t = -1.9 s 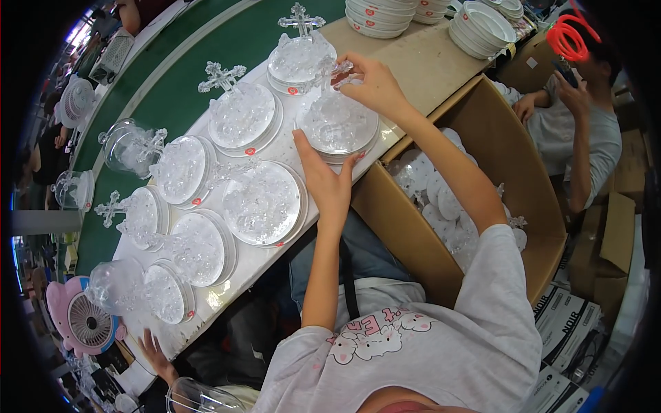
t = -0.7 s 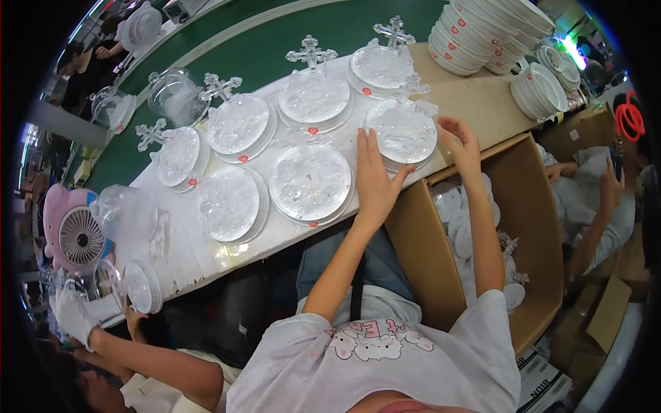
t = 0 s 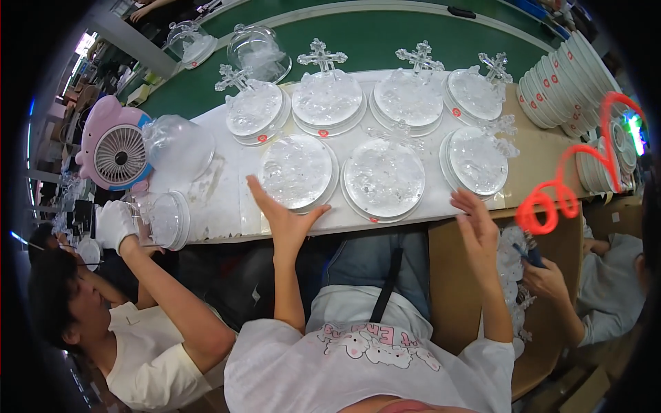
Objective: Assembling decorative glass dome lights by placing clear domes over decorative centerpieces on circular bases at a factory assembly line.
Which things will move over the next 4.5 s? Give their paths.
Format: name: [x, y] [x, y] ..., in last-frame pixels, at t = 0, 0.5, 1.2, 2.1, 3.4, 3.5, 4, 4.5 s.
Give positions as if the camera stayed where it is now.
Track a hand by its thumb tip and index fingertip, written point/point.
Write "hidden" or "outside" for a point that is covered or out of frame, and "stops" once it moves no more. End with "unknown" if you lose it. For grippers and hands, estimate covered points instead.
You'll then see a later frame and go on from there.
white round base with crystal cross centerpiece: [476, 161] [476, 161] [476, 161] [440, 172] [402, 178] stops
white round base with crystal cross centerpiece: [383, 180] [369, 181] [305, 183] stops
white round base with crystal cross centerpiece: [297, 172] [251, 193] [225, 192] [229, 196] stops
clear dome with ball knob: [257, 54] [257, 54] [257, 54] [257, 54] [214, 45] [213, 43] outside [477, 154]
crumpled clear plastic bag: [263, 61] [263, 61] [263, 61] [263, 61] [216, 48] [212, 47] [198, 90] hidden
left hand: [325, 204]/[253, 177] [284, 215]/[220, 201] [261, 219]/[222, 218] [195, 104]/[177, 87] [174, 40]/[165, 54] [169, 37]/[161, 52] [162, 8]/[165, 24] [433, 72]/[383, 28]
right hand: [462, 215]/[463, 190] [407, 214]/[416, 175] [503, 188]/[509, 169] [469, 196]/[478, 180] [454, 233]/[455, 220] [453, 236]/[454, 222] [446, 242]/[447, 227] [525, 265]/[500, 210]

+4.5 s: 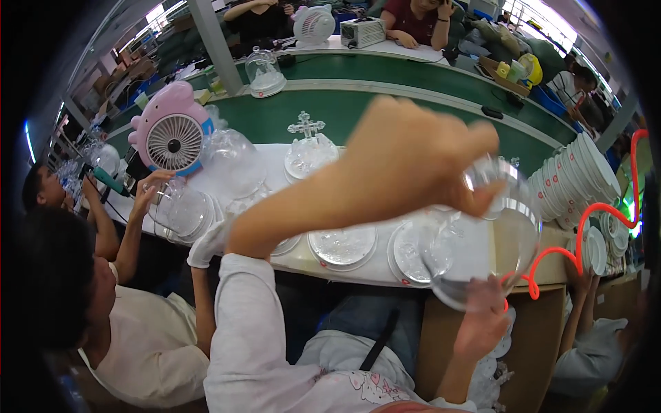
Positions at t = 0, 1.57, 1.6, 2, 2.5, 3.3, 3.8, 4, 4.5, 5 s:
clear dome with ball knob: [481, 237] [409, 337] [409, 336] [406, 333] [404, 343] [450, 283] [435, 271] [435, 275] [430, 282] [429, 281]
left hand: [472, 177]/[457, 150] [459, 333]/[454, 306] [459, 332]/[454, 305] [458, 328]/[449, 304] [465, 332]/[456, 310] [375, 247]/[412, 246] [366, 245]/[393, 235] [366, 246]/[395, 236] [333, 254]/[372, 235] [326, 254]/[364, 236]
right hand: [509, 318]/[493, 278] [436, 350]/[453, 306] [437, 345]/[457, 304] [440, 330]/[449, 298] [446, 335]/[450, 311] [479, 295]/[483, 254] [513, 269]/[508, 247] [513, 270]/[502, 251] [474, 323]/[496, 299] [441, 340]/[484, 316]

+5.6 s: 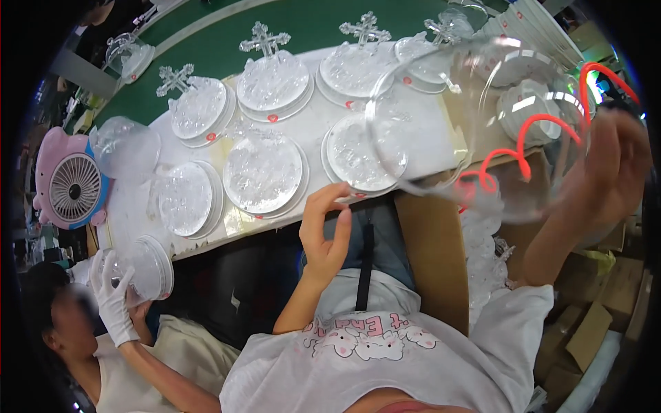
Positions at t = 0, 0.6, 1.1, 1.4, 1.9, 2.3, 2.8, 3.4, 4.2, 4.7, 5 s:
clear dome with ball knob: [480, 129] [403, 105] [378, 126] [375, 132] [379, 134] [374, 134] stops
left hand: [341, 211]/[341, 183] [361, 194]/[327, 158] [364, 195]/[328, 156] [363, 195]/[329, 157] [364, 195]/[330, 157] [364, 195]/[328, 157] [366, 195]/[330, 156] [361, 196]/[327, 150] [360, 198]/[327, 153] stops
right hand: [588, 108]/[600, 102] [451, 42]/[471, 38] [410, 89]/[421, 75] [401, 100]/[415, 88] [413, 106]/[426, 94] [405, 94]/[426, 95] [391, 85]/[424, 96] [385, 107]/[410, 98] [387, 103]/[409, 89] [389, 103]/[410, 91] [390, 106]/[412, 95]

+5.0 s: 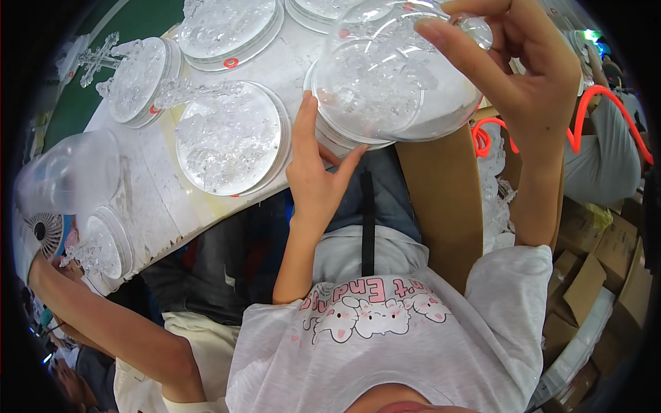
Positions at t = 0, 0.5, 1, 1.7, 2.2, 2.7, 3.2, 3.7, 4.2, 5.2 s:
white round base with crystal cross centerpiece: [365, 93] [362, 94] [371, 92] [365, 102] [312, 130] [293, 134] [308, 129] [338, 116] [358, 90] [358, 89]
clear dome with ball knob: [398, 72] [397, 72] [412, 69] [448, 85] [395, 113] [374, 109] [396, 112] [397, 103] [343, 60] [343, 63]
left hand: [361, 151]/[312, 100] [357, 151]/[311, 102] [360, 151]/[310, 101] [352, 148]/[301, 99] [341, 143]/[289, 97] [327, 143]/[280, 98] [334, 146]/[282, 98] [349, 138]/[298, 87] [350, 140]/[303, 84] [355, 140]/[299, 86]
right hand: [434, 33]/[470, 22] [427, 42]/[461, 16] [435, 43]/[467, 16] [436, 28]/[478, 13] [391, 27]/[401, 17] [378, 10]/[380, 6] [398, 17]/[405, 9] [389, 13]/[417, 13] [523, 40]/[515, 56] [463, 77]/[452, 105]

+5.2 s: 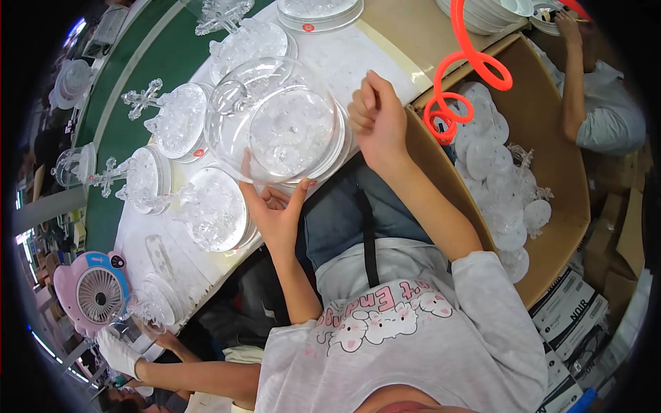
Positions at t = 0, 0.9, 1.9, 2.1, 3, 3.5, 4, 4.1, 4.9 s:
white round base with crystal cross centerpiece: [295, 134] [295, 132] [295, 133] [295, 133] [294, 133] [317, 126] [272, 140] [216, 180] [161, 269]
clear dome with ball knob: [273, 120] [273, 121] [276, 126] [279, 122] [282, 118] [307, 109] [306, 143] [209, 166] [145, 276]
left hand: [309, 178]/[249, 154] [283, 180]/[256, 159] [252, 165]/[245, 136] [244, 165]/[246, 132] [328, 177]/[247, 135] [337, 173]/[263, 135] [314, 222]/[181, 193] [251, 253]/[141, 228] [191, 262]/[166, 287]
right hand: [374, 74]/[377, 108] [345, 134]/[342, 105] [326, 92]/[318, 85] [332, 86]/[325, 83] [347, 159]/[333, 91] [361, 148]/[348, 90] [365, 165]/[343, 69] [300, 170]/[242, 67] [177, 238]/[149, 237]

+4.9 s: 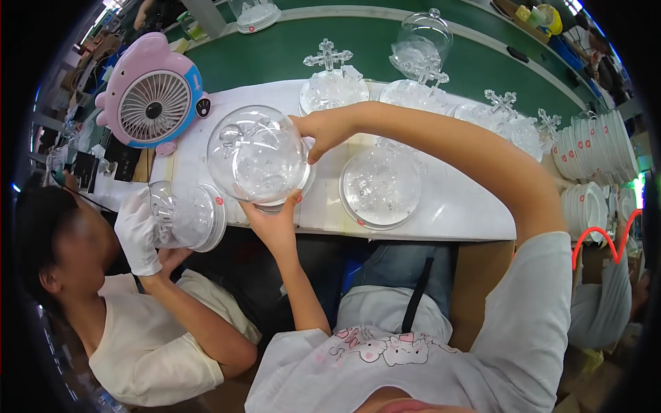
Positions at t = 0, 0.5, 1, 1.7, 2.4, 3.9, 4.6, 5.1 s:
clear dome with ball knob: [422, 44] [422, 44] [409, 47] [416, 23] [540, 10] [575, 79] [549, 239] [542, 216]
crumpled clear plastic bag: [416, 58] [416, 58] [416, 58] [416, 58] hidden [352, 220] hidden hidden
left hand: [300, 191]/[242, 180] [298, 191]/[243, 182] [281, 206]/[239, 209] [280, 211]/[245, 211] [222, 81]/[221, 64] [335, 251]/[329, 246] [364, 200]/[355, 188] [385, 263]/[387, 251]
right hand: [312, 163]/[279, 131] [327, 123]/[301, 113] [415, 18]/[419, 3] [451, 5]/[455, 11] [570, 47]/[560, 37] [553, 68]/[534, 63] [543, 198]/[531, 201] [553, 187]/[540, 180]

